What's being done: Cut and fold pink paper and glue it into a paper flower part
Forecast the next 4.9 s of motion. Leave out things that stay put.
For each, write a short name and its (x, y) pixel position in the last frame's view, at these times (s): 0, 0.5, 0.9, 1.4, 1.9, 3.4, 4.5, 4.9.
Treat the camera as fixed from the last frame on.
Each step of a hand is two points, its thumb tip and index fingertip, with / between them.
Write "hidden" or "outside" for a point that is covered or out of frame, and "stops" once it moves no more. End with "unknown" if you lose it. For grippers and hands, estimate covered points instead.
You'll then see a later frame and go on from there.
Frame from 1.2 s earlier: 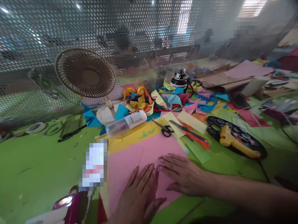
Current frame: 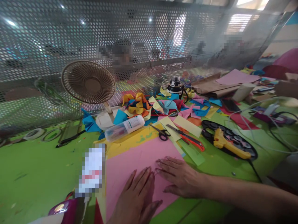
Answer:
folded pink paper sheet: (154, 171) (153, 170) (154, 171) (155, 172) (153, 174) (140, 181) (145, 173) (148, 171)
right hand: (166, 193)/(157, 172) (166, 191)/(157, 172) (167, 192)/(157, 171) (174, 189)/(164, 165) (167, 195)/(156, 169) (143, 190)/(159, 183) (160, 160)/(161, 153) (159, 165)/(164, 163)

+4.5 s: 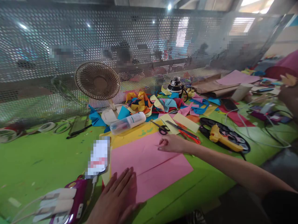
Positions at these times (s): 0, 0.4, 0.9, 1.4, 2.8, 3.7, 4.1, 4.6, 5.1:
folded pink paper sheet: (145, 161) (147, 158) (146, 149) (146, 161) (143, 158) (148, 162) (149, 164) (149, 170) (151, 169)
left hand: (136, 206)/(139, 177) (136, 187)/(137, 161) (134, 155)/(136, 152) (130, 143)/(129, 136) (128, 171)/(139, 163) (138, 159)/(137, 161) (135, 162)/(141, 152) (141, 173)/(144, 169) (142, 175)/(145, 172)
right hand: (159, 150)/(160, 145) (157, 153)/(162, 153) (163, 139)/(166, 142) (169, 170)/(163, 166) (161, 158)/(155, 157) (158, 150)/(158, 150) (164, 148)/(155, 150) (163, 161)/(155, 162) (168, 164)/(160, 165)

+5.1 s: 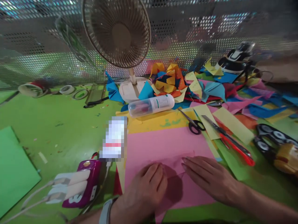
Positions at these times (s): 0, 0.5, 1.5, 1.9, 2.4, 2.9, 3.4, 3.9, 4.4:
left hand: (164, 183)/(166, 175) (163, 182)/(165, 175) (162, 179)/(164, 173) (157, 177)/(162, 172) (156, 176)/(162, 171) (156, 177)/(162, 172) (173, 191)/(171, 163) (182, 197)/(173, 163) (185, 203)/(171, 166)
right hand: (199, 176)/(184, 170) (198, 179)/(185, 175) (196, 179)/(185, 174) (195, 179)/(185, 173) (194, 179)/(186, 174) (195, 179)/(187, 174) (190, 186)/(185, 172) (188, 165)/(180, 155) (188, 171)/(186, 153)

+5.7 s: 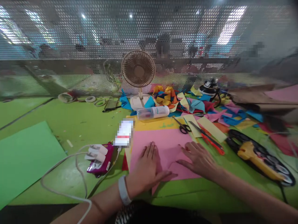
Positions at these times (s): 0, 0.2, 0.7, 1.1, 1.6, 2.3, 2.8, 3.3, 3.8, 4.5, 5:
folded pink paper sheet: (165, 159) (165, 158) (164, 155) (165, 154) (166, 158) (163, 160) (162, 158) (163, 155) (167, 155) (164, 149) (159, 148)
orange utility knife: (209, 139) (209, 139) (209, 139) (209, 139) (209, 139) (209, 139) (209, 139) (209, 139) (209, 139) (209, 139) (204, 130)
left hand: (170, 176)/(159, 148) (167, 176)/(156, 148) (167, 176)/(155, 147) (166, 175)/(156, 147) (179, 144)/(169, 152) (168, 151)/(158, 157) (153, 148)/(141, 161) (160, 143)/(153, 154) (163, 172)/(168, 159) (165, 164)/(167, 152) (151, 160)/(161, 156)
right hand: (180, 160)/(180, 148) (176, 148)/(177, 145) (164, 148)/(174, 149) (183, 146)/(193, 147) (174, 150)/(183, 153) (173, 150)/(184, 154) (173, 149)/(183, 153) (173, 154)/(175, 150) (172, 160)/(170, 145) (178, 144)/(172, 136) (208, 136)/(205, 129)

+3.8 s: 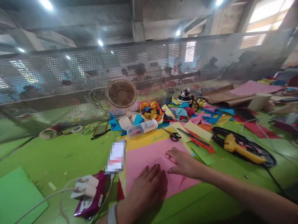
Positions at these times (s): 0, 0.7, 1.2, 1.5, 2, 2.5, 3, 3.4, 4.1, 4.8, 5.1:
folded pink paper sheet: (164, 169) (159, 163) (154, 163) (155, 162) (154, 159) (156, 159) stops
orange utility knife: (198, 141) (198, 141) (192, 135) (186, 136) (177, 148) (175, 148) (180, 154) (180, 154) (177, 157) (176, 160) (176, 160)
left hand: (163, 190)/(165, 173) (163, 179)/(163, 165) (148, 179)/(157, 172) (167, 179)/(163, 156) (153, 165)/(162, 155) (167, 178)/(168, 158) (167, 181)/(165, 156) unknown
right hand: (169, 173)/(165, 157) (171, 154)/(165, 147) (197, 139)/(193, 133) (187, 138)/(186, 136) (173, 142)/(179, 143) (171, 142)/(176, 143) (178, 159)/(177, 151) (178, 157)/(177, 153) (175, 159)/(176, 155) (174, 160)/(175, 158) (173, 162)/(174, 159)

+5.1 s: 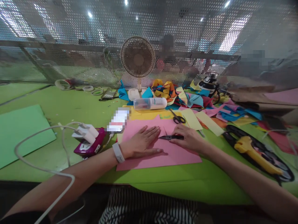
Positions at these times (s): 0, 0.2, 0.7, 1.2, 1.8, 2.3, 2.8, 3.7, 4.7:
orange utility knife: (176, 138) (176, 137) (176, 135) (175, 134) (174, 136) (174, 136) (174, 137) (171, 139) (167, 140)
left hand: (161, 152)/(163, 131) (163, 152)/(164, 130) (152, 137)/(160, 130) (155, 137)/(161, 129) (155, 137)/(161, 130) (155, 137)/(161, 130) (155, 138)/(161, 130) (149, 137)/(159, 133) (145, 138)/(157, 133)
right hand: (171, 140)/(172, 139) (172, 139)/(174, 138) (173, 137)/(174, 136) (173, 136)/(172, 135) (173, 138)/(173, 136) (171, 139)/(171, 137) (171, 139)/(170, 138) (167, 140)/(166, 139) (163, 142)/(163, 140)

